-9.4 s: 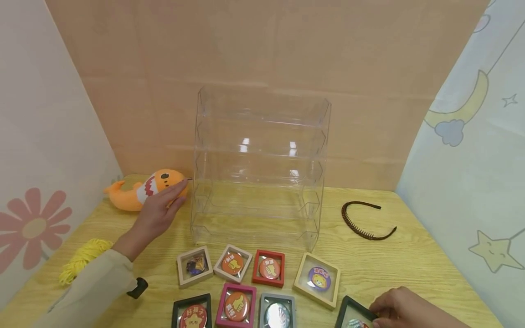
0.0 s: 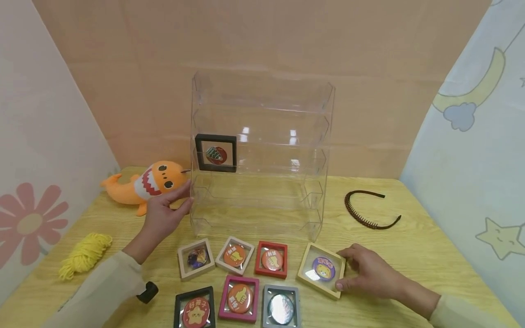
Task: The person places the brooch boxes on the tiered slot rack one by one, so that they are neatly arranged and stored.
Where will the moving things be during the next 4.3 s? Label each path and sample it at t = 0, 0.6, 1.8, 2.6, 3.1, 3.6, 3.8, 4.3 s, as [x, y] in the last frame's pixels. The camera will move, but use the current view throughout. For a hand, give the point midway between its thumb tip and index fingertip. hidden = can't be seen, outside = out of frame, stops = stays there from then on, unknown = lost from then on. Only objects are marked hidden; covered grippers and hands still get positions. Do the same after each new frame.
yellow brooch box with purple badge: [322, 270] [325, 273] [334, 265] [333, 232] [329, 206] [312, 181] [305, 175] [293, 155]
right hand: [341, 273] [349, 267] [358, 252] [359, 220] [356, 193] [341, 171] [333, 163] [317, 144]

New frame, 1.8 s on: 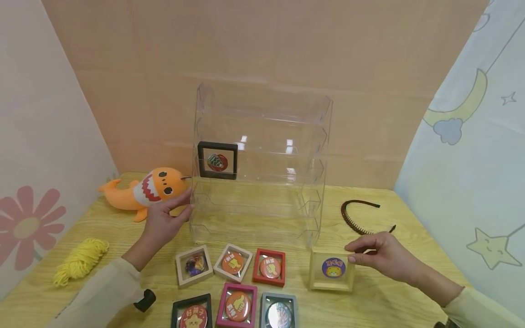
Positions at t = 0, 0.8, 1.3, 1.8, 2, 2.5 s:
yellow brooch box with purple badge: [332, 270] [332, 237] [328, 211] [311, 187] [305, 181] [293, 162]
right hand: [355, 258] [356, 227] [353, 200] [339, 178] [331, 171] [316, 152]

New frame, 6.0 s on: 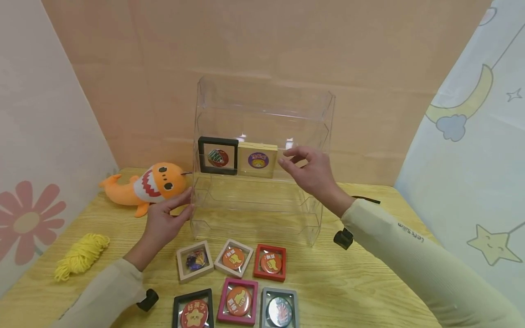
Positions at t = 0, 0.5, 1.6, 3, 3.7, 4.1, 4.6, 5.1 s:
red brooch box: [270, 261] [270, 261] [270, 261] [275, 258] [278, 262] [277, 256] [276, 234] [278, 214]
right hand: [285, 158] [281, 179] [286, 263] [285, 264] [291, 262] [290, 256] [288, 233] [291, 212]

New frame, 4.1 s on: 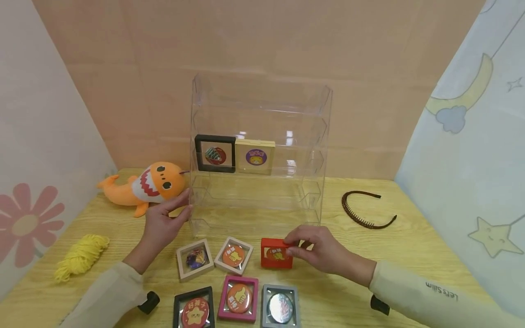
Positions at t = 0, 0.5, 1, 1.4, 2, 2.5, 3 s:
red brooch box: [276, 253] [274, 231] [276, 211] [273, 203] [265, 192] [253, 188] [244, 186]
right hand: [290, 253] [287, 230] [290, 208] [286, 200] [278, 188] [266, 184] [256, 182]

